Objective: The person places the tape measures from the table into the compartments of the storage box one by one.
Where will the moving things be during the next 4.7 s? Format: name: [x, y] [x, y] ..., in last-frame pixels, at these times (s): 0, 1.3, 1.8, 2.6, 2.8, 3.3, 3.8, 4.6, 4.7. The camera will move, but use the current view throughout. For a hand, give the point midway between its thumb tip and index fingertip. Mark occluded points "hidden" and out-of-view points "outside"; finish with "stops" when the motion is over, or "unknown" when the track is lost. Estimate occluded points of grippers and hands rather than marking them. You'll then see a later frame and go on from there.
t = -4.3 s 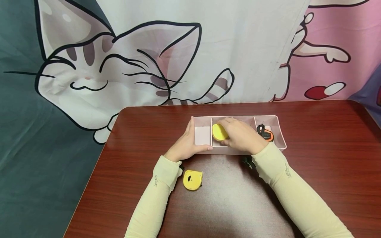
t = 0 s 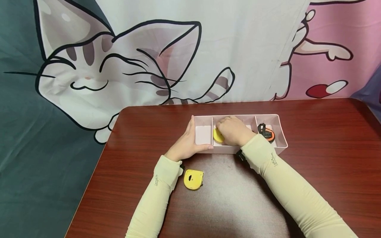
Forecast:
right hand: [221, 137] [219, 136] [217, 130] [219, 129] [219, 129] [217, 131] [213, 136] [206, 146] [205, 147]

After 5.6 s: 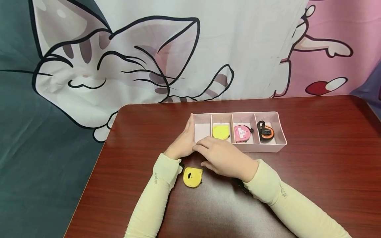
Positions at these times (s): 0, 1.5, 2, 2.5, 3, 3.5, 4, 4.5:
right hand: [197, 157] [191, 170] [192, 173] [192, 174] [191, 178] [191, 180] stops

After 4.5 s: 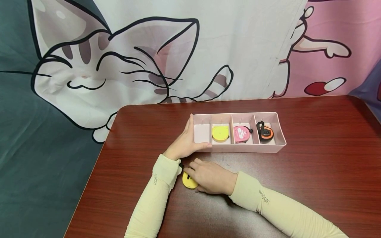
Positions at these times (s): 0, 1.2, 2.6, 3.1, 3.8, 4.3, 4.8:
yellow tape measure with black mark: [191, 178] [191, 178] [191, 177] [191, 177] [192, 175] [192, 173] [192, 170]
right hand: [190, 182] [190, 178] [189, 177] [189, 177] [191, 175] [191, 173] [191, 171]

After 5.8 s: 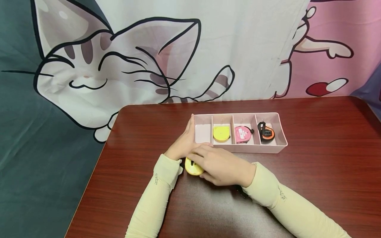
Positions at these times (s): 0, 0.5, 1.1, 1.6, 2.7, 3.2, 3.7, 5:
yellow tape measure with black mark: [194, 165] [195, 160] [196, 152] [197, 147] [200, 138] [202, 135] [203, 133] [203, 130]
right hand: [192, 166] [193, 162] [194, 154] [195, 148] [198, 139] [201, 136] [201, 134] [201, 131]

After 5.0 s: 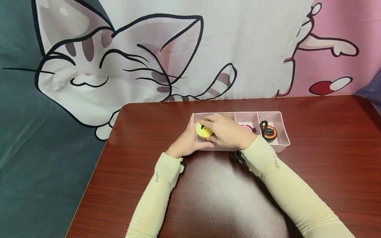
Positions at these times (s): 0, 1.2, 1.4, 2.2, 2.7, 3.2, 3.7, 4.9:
right hand: [203, 130] [202, 132] [203, 134] [205, 137] [205, 137] [206, 137] [205, 137] [200, 131]

